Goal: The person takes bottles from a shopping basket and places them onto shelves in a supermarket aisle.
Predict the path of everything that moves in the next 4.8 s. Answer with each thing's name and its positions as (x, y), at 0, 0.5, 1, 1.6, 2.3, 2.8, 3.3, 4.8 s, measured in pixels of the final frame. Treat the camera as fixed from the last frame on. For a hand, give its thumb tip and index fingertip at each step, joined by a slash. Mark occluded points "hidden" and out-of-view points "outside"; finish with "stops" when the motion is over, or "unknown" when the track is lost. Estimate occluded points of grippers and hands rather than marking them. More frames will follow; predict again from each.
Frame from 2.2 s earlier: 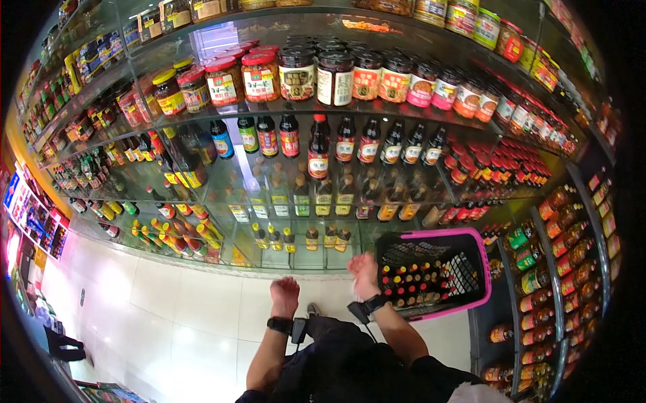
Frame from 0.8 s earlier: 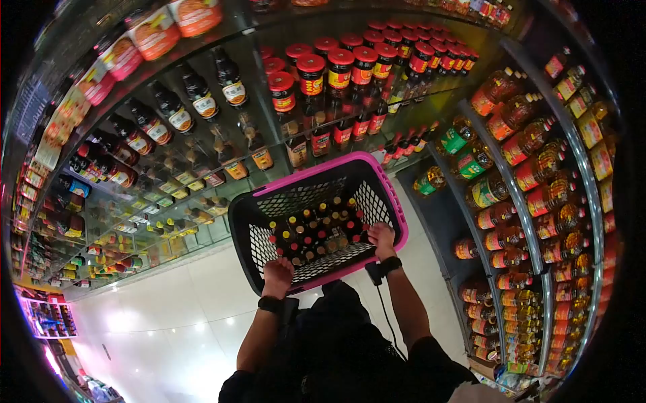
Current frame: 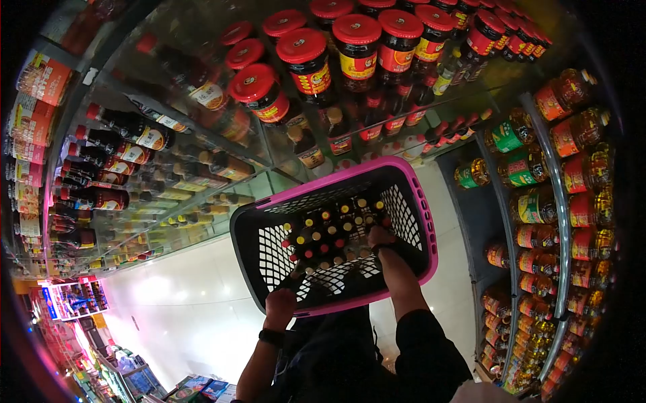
dark vinegar bottle with red cap and red-white label: hidden (370, 247) (347, 272) (307, 277) (297, 280) (218, 268) (118, 209) (113, 194)
left hand: (292, 293)/(291, 297) (294, 287)/(293, 288) (295, 264)/(308, 264) (289, 284)/(305, 279) (286, 285)/(305, 289) (223, 285)/(238, 285) (126, 244)/(137, 232) (113, 219)/(132, 207)
right hand: (365, 234)/(373, 232) (370, 235)/(383, 236) (362, 248)/(380, 257) (302, 258)/(314, 263) (295, 240)/(267, 250) (170, 287)/(167, 267) (73, 220)/(76, 208) (71, 208)/(73, 200)

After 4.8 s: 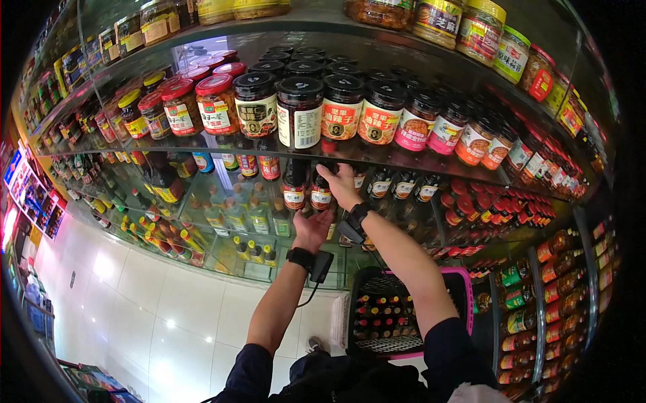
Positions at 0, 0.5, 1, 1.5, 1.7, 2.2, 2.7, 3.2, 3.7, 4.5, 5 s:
dark vinegar bottle with red cap and red-white label: hidden hidden hidden hidden hidden hidden hidden hidden (423, 314) (437, 309) (428, 312)
left hand: (299, 205)/(319, 209) (299, 209)/(319, 211) (311, 226)/(320, 229) (353, 293)/(354, 295) (370, 309)/(371, 311) (403, 322)/(401, 323) (394, 336)/(393, 337) (392, 336)/(391, 336) (403, 331)/(402, 330) (417, 311)/(429, 312) (409, 317)/(419, 315)
right hand: (321, 163)/(322, 161) (320, 167)/(324, 160) (353, 186)/(355, 179) (400, 275)/(396, 274) (421, 305)/(419, 305) (430, 314)/(430, 316) (403, 311)/(404, 313) (406, 306)/(409, 309) (420, 307)/(424, 304) (460, 271)/(464, 275) (449, 270)/(448, 276)

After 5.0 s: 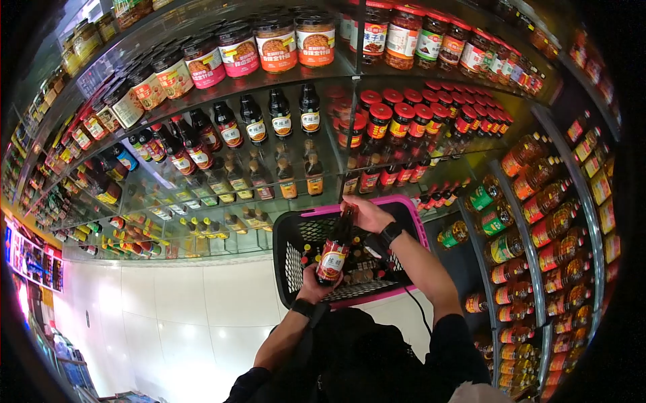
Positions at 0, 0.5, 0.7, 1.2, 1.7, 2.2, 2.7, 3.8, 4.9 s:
dark vinegar bottle with red cap and red-white label: (335, 252) (323, 247) (298, 227) (239, 162) (225, 143) (219, 136) (214, 138) (215, 136) (220, 138)
left hand: (320, 261)/(334, 256) (308, 261)/(323, 253) (285, 249)/(299, 239) (222, 191)/(238, 179) (210, 171)/(225, 165) (203, 161)/(219, 157) (203, 159)/(220, 158) (207, 161)/(222, 162) (207, 160)/(218, 151)
right hand: (344, 198)/(345, 206) (318, 222)/(309, 215) (287, 211)/(287, 201) (219, 138)/(223, 134) (206, 122)/(207, 119) (200, 122)/(204, 119) (201, 125)/(205, 110) (203, 128)/(220, 98) (216, 141)/(226, 129)

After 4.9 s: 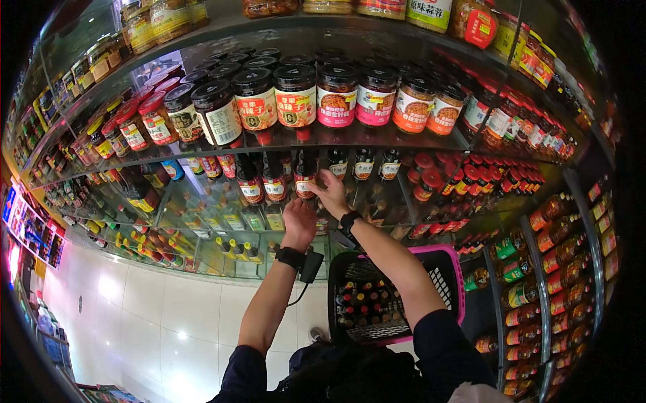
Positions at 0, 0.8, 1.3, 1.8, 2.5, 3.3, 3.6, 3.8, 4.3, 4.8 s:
dark vinegar bottle with red cap and white-yellow label: hidden hidden hidden hidden hidden hidden (427, 297) (433, 294) (425, 284) (395, 281)
left hand: (294, 197)/(306, 190) (342, 286)/(344, 287) (378, 315)/(376, 317) (368, 321)/(367, 322) (369, 321)/(369, 322) (379, 310)/(380, 309) (391, 300)/(393, 301) (401, 296)/(400, 298) (402, 288)/(414, 288) (376, 291)/(389, 284)
right hand: (310, 181)/(317, 169) (416, 274)/(415, 275) (418, 293)/(417, 295) (422, 297)/(423, 297) (418, 297)/(421, 297) (419, 300)/(420, 301) (429, 297)/(434, 295) (437, 287)/(442, 287) (450, 254)/(458, 253) (404, 256)/(398, 253)

